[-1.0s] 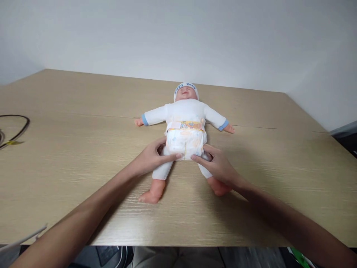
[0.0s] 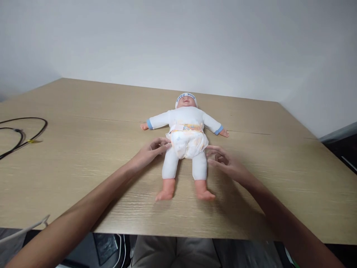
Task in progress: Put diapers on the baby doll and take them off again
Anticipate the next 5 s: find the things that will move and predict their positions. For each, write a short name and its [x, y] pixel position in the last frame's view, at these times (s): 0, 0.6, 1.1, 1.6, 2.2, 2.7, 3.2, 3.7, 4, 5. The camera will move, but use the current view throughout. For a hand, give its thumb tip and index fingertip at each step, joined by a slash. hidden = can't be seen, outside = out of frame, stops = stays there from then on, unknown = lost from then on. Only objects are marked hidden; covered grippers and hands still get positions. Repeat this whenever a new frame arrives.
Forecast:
baby doll in white outfit: [186, 131] [185, 130] [231, 250] outside outside outside stops
white diaper with orange print: [187, 141] [187, 141] outside outside outside outside outside outside outside outside
left hand: [172, 144]/[171, 144] [169, 128]/[162, 123] [179, 245]/[178, 204] outside outside unknown
right hand: [208, 160]/[205, 151] [203, 128]/[206, 123] [240, 203]/[229, 186] outside outside unknown

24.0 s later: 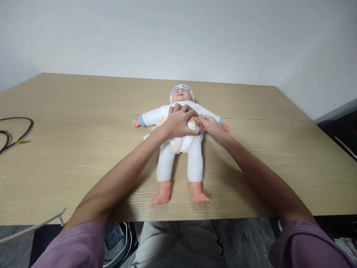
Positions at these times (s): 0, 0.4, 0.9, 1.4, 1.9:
left hand: [199, 134]/[196, 119] [199, 132]/[196, 116] [158, 123]/[164, 116] [155, 135]/[148, 136] [158, 120]/[151, 130]
right hand: [192, 117]/[200, 124] [201, 130]/[192, 121] [200, 131]/[193, 119] [166, 120]/[162, 111] [160, 130]/[166, 135]

